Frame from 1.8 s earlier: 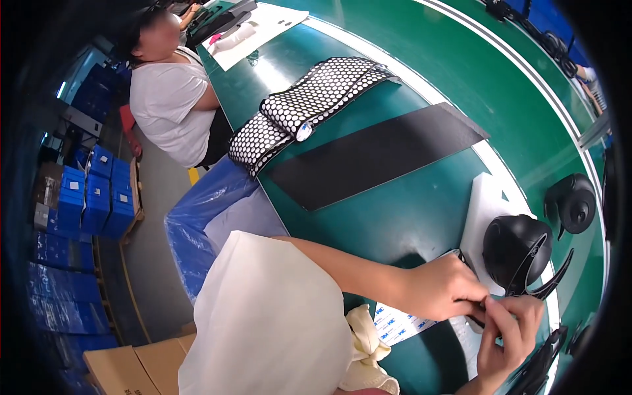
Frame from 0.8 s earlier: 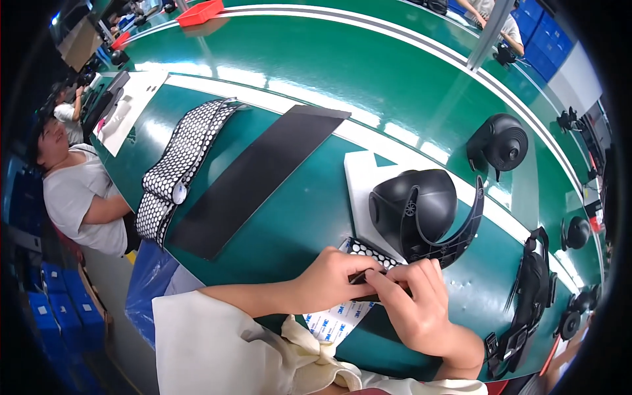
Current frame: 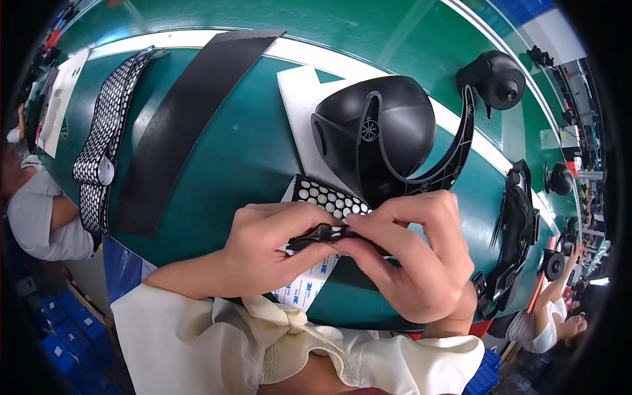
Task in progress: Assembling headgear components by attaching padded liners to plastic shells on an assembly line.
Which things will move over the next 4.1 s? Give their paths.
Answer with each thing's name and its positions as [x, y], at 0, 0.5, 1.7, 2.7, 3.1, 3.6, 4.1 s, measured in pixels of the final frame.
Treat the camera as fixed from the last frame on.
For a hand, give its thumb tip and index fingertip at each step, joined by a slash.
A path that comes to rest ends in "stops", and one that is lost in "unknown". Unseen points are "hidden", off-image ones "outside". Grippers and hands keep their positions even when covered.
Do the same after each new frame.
black round plastic shell with crescent base: [385, 138] [385, 138] [362, 137] [360, 141] [369, 134] [386, 136] [382, 136]
perforated black pad sheet with 3M backing: [321, 232] [324, 232] [344, 228] [340, 230] [321, 248] [341, 235] [343, 230]
small round black rubber pad: hidden hidden [389, 87] [376, 41] [383, 61] [472, 113] [455, 103]
right hand: [359, 249]/[366, 222] [376, 263]/[374, 225] [383, 139]/[399, 79] [377, 112]/[388, 48] [382, 111]/[393, 69] [481, 116]/[467, 109] [465, 111]/[461, 105]

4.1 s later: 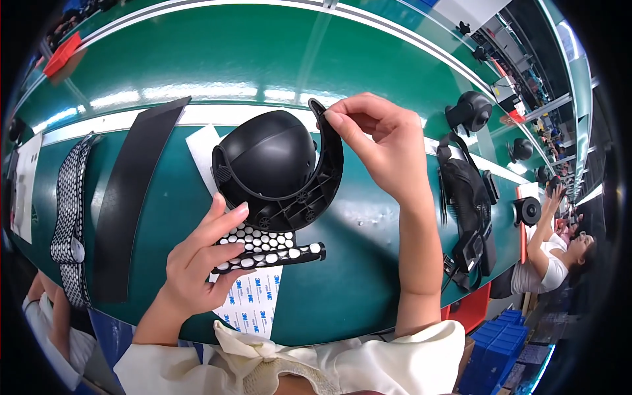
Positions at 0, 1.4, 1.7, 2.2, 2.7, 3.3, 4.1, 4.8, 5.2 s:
black round plastic shell with crescent base: [275, 168] [268, 169] [268, 170] [273, 162] [273, 162] [273, 162] [273, 162] [277, 151] [263, 150]
perforated black pad sheet with 3M backing: [259, 257] [256, 259] [247, 257] [232, 268] [233, 261] [242, 291] [231, 268] [258, 264] [268, 260]
left hand: [255, 268]/[235, 251] [233, 260]/[224, 245] [224, 258]/[215, 245] [238, 267]/[222, 238] [221, 256]/[215, 239] [177, 224]/[166, 215] [185, 240]/[190, 219] [216, 258]/[231, 213] [238, 272]/[238, 245]
right hand: [335, 118]/[332, 114] [334, 114]/[297, 128] [332, 126]/[325, 117] [258, 256]/[265, 237] [268, 258]/[249, 238] [214, 241]/[229, 228] [223, 279]/[228, 253] [247, 212]/[236, 182] [278, 199]/[273, 161]

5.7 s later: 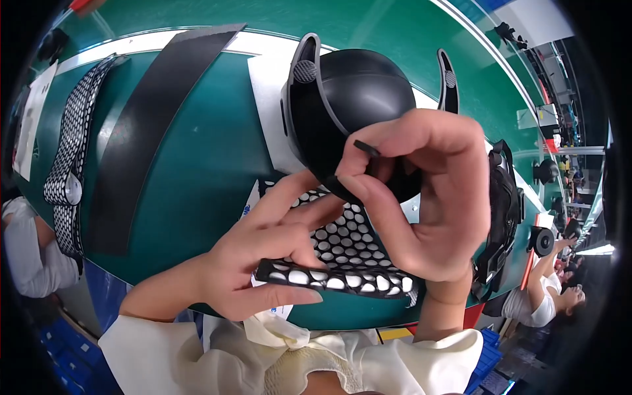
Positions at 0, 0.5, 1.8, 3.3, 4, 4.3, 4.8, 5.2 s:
perforated black pad sheet with 3M backing: [336, 257] [342, 255] [335, 247] [311, 219] [298, 246] [290, 248] [339, 247] [356, 245]
small round black rubber pad: [450, 79] [445, 77] [447, 71] [464, 75] [464, 75] [464, 75] [464, 75] [459, 72]
small round black rubber pad: [305, 71] [309, 68] [303, 69] [303, 58] [303, 58] [303, 58] [303, 58] [298, 52]
small round black rubber pad: [366, 148] [379, 146] hidden hidden [393, 153] stops
small round black rubber pad: hidden hidden hidden hidden hidden hidden [426, 199] [411, 144]
left hand: [311, 292]/[311, 276] [324, 312]/[328, 277] [302, 288]/[307, 267] [290, 246]/[279, 211] [301, 259]/[303, 240] [299, 253]/[310, 241] [328, 268]/[333, 256] [316, 284]/[325, 268]
right hand: [360, 176]/[394, 139] [362, 170]/[393, 130] [410, 169]/[415, 163] [445, 240]/[456, 151] [340, 290]/[346, 258] [333, 278]/[328, 261] [423, 215]/[450, 160] [393, 192]/[421, 143]

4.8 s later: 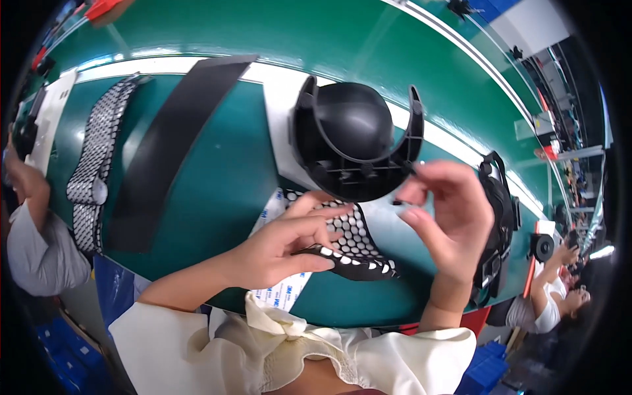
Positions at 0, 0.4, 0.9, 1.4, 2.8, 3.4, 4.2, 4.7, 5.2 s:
black round plastic shell with crescent base: [351, 136] [350, 135] [350, 135] [352, 133] [357, 134] [352, 125] [352, 135] [428, 135] [571, 162]
perforated black pad sheet with 3M backing: [336, 245] [347, 241] [344, 239] [343, 236] [339, 231] [332, 228] [336, 234] [314, 227] [304, 246]
small round black rubber pad: [416, 107] [417, 106] [414, 105] [416, 105] [416, 111] [417, 115] [416, 122] hidden hidden
small round black rubber pad: [305, 100] [304, 98] [303, 96] [303, 91] [299, 97] [304, 79] [305, 97] hidden hidden
small round black rubber pad: [366, 169] [367, 167] [364, 164] [363, 162] [360, 167] [351, 158] [355, 171] hidden hidden
small round black rubber pad: [398, 202] [390, 163] [372, 167] hidden [357, 192] [341, 183] [347, 193] hidden hidden
left hand: [327, 263]/[330, 252] [316, 271]/[323, 257] [311, 266]/[319, 253] [310, 255]/[316, 244] [305, 251]/[300, 232] [301, 239]/[299, 225] [311, 246]/[317, 232] [287, 209]/[286, 198] [256, 228]/[255, 213]
right hand: [398, 216]/[414, 172] [377, 201]/[395, 161] [380, 203]/[378, 168] [373, 210]/[394, 173] [409, 177]/[414, 168] [411, 165]/[410, 167] [384, 173]/[370, 160] [378, 116]/[361, 141] [386, 57]/[380, 38]

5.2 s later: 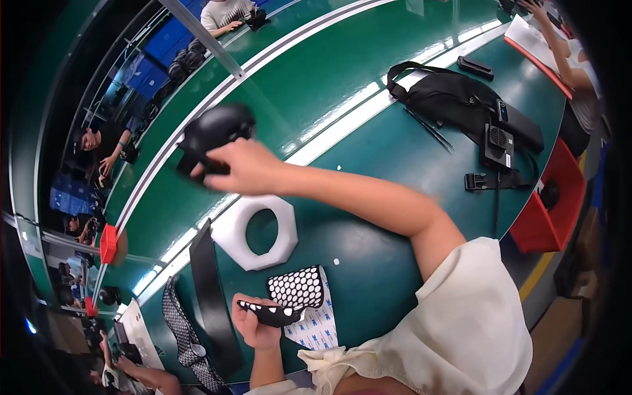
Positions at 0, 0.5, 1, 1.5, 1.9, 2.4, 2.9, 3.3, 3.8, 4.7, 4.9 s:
black round plastic shell with crescent base: [215, 138] [297, 85] [278, 84] [265, 93] stops
perforated black pad sheet with 3M backing: [296, 301] [300, 295] [279, 330] [240, 313] [188, 337] [210, 338] [251, 291] [253, 283] [234, 282] [254, 280] [251, 292]
left hand: [249, 312]/[253, 305] [256, 306]/[259, 295] [249, 367]/[235, 356] [188, 350]/[177, 342] [133, 363]/[126, 349] [114, 294]/[111, 282] [199, 240]/[201, 247] [189, 256]/[192, 259] [179, 259]/[182, 263] [193, 230]/[190, 236] [191, 240]/[192, 247]
right hand: [217, 180]/[209, 172] [289, 121]/[292, 114] [297, 108]/[300, 106] [217, 226]/[194, 205] [243, 270]/[232, 250] [229, 357]/[212, 348] [253, 311]/[243, 295] [254, 306]/[241, 292] [243, 309]/[234, 306] [252, 305]/[240, 305] [248, 313]/[237, 313]

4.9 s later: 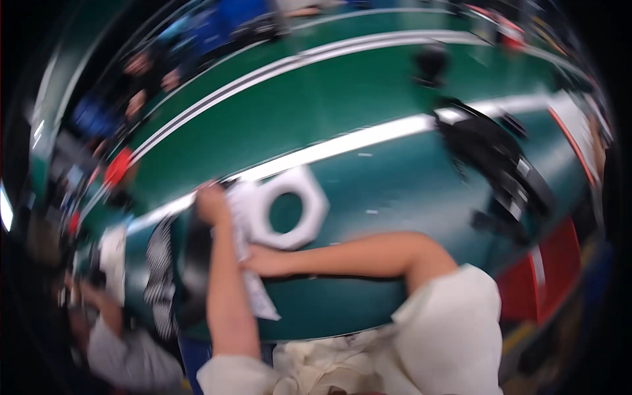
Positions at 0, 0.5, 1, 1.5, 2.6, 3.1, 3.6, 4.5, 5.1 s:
perforated black pad sheet with 3M backing: [247, 252] [263, 247] [272, 237] [244, 238] [244, 238] [255, 242] [257, 236] [253, 233] [252, 233]
left hand: [211, 183]/[208, 190] [223, 178]/[222, 185] [233, 171]/[231, 174] [217, 177]/[213, 179] [215, 180]/[214, 184] [221, 180]/[215, 184] [224, 175]/[226, 182] stops
right hand: [238, 269]/[227, 265] [257, 261]/[253, 252] [261, 259]/[255, 258] [247, 268]/[240, 262] [243, 269]/[241, 258] [249, 273]/[245, 262] [262, 262]/[254, 253] stops

